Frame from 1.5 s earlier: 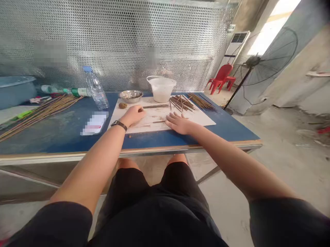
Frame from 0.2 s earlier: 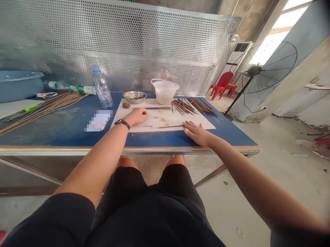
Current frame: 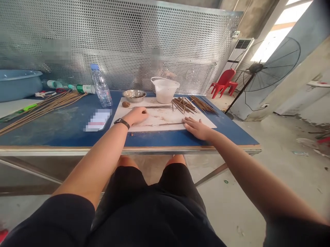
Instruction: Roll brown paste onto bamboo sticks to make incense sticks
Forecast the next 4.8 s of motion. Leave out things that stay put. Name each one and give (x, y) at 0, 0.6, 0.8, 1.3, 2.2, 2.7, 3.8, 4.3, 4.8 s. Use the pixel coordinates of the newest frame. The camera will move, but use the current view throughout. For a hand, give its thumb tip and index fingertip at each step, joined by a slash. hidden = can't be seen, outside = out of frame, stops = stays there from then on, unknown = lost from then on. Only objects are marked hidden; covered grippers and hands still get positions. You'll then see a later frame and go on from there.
thin brown incense stick: (174, 123) (178, 120) (177, 119) (174, 115) (172, 115) (171, 115) (160, 106) (159, 101) (158, 94)
left hand: (149, 117)/(145, 117) (152, 121)/(150, 120) (153, 124)/(152, 122) (151, 118)/(148, 118) (155, 121)/(153, 117) (155, 119)/(152, 120) (150, 113)/(147, 114) (149, 115)/(147, 114) (151, 106)/(144, 109)
right hand: (183, 124)/(180, 120) (198, 107)/(195, 113) (195, 117)/(194, 117) (193, 116)/(191, 116) (191, 113)/(193, 112) (187, 114)/(189, 113) (175, 106)/(175, 105) (138, 90)/(137, 90) (153, 100)/(154, 101)

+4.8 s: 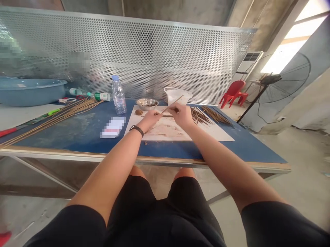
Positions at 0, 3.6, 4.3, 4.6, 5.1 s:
ball of brown paste: (139, 113) (139, 113) (141, 110) (142, 109) (156, 112)
right hand: (167, 110)/(168, 111) (195, 123)/(198, 126) (173, 116)/(173, 116) (171, 120)/(168, 119) (164, 110)/(164, 116)

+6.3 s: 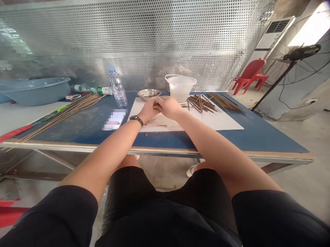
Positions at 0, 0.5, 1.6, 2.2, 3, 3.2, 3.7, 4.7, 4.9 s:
ball of brown paste: (156, 105) (151, 103) (143, 102) (143, 103) (144, 103) (144, 103) hidden hidden hidden
left hand: (159, 110)/(161, 106) (158, 105)/(153, 104) (148, 107)/(147, 106) (148, 107)/(147, 106) unknown
right hand: (157, 105)/(156, 106) (175, 94)/(177, 96) (174, 108)/(173, 107) (178, 104)/(174, 104) (171, 102)/(169, 104) (167, 104)/(167, 106) (175, 100)/(172, 97) (161, 114)/(166, 109) (162, 113)/(167, 110)

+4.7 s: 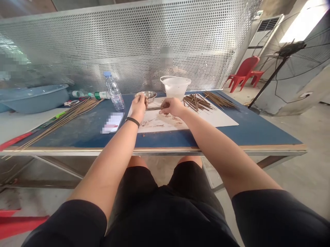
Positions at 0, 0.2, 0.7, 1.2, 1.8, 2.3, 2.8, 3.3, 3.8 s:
small lump of brown paste: (165, 106) (166, 105) (165, 106) (165, 107) (165, 107) (158, 107) (158, 109) (158, 106) (155, 103)
left hand: (144, 88)/(145, 100) (145, 89)/(146, 100) (146, 90)/(148, 100) (146, 89)/(148, 100) (154, 95)/(153, 103) (159, 99)/(156, 107) (161, 99)/(157, 108) (166, 111)/(162, 109) (164, 104)/(160, 104)
right hand: (158, 115)/(163, 110) (159, 113)/(163, 110) (161, 113)/(162, 110) (161, 114)/(162, 111) (160, 115)/(161, 112) (156, 112)/(158, 109) (155, 107)/(158, 108) (159, 101)/(161, 103) (158, 90)/(161, 96)

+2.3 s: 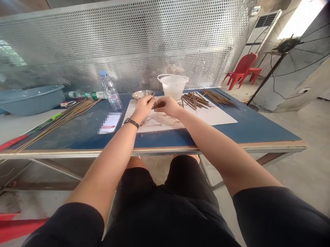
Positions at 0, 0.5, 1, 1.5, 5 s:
left hand: (156, 98)/(154, 106) (159, 98)/(155, 107) (164, 110)/(160, 108) (162, 103)/(158, 103) (129, 93)/(146, 86)
right hand: (154, 111)/(156, 108) (153, 106)/(155, 107) (156, 99)/(159, 102) (155, 89)/(159, 95) (129, 111)/(142, 95)

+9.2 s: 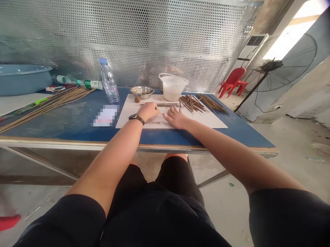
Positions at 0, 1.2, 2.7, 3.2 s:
short roll of brown paste: hidden (175, 117) (165, 114) (170, 120)
left hand: (158, 113)/(157, 114) (163, 119)/(161, 119) (165, 109)/(158, 114) (165, 111)/(158, 113)
right hand: (162, 115)/(166, 112) (177, 105)/(173, 105) (162, 118)/(164, 112) (165, 134)/(168, 122)

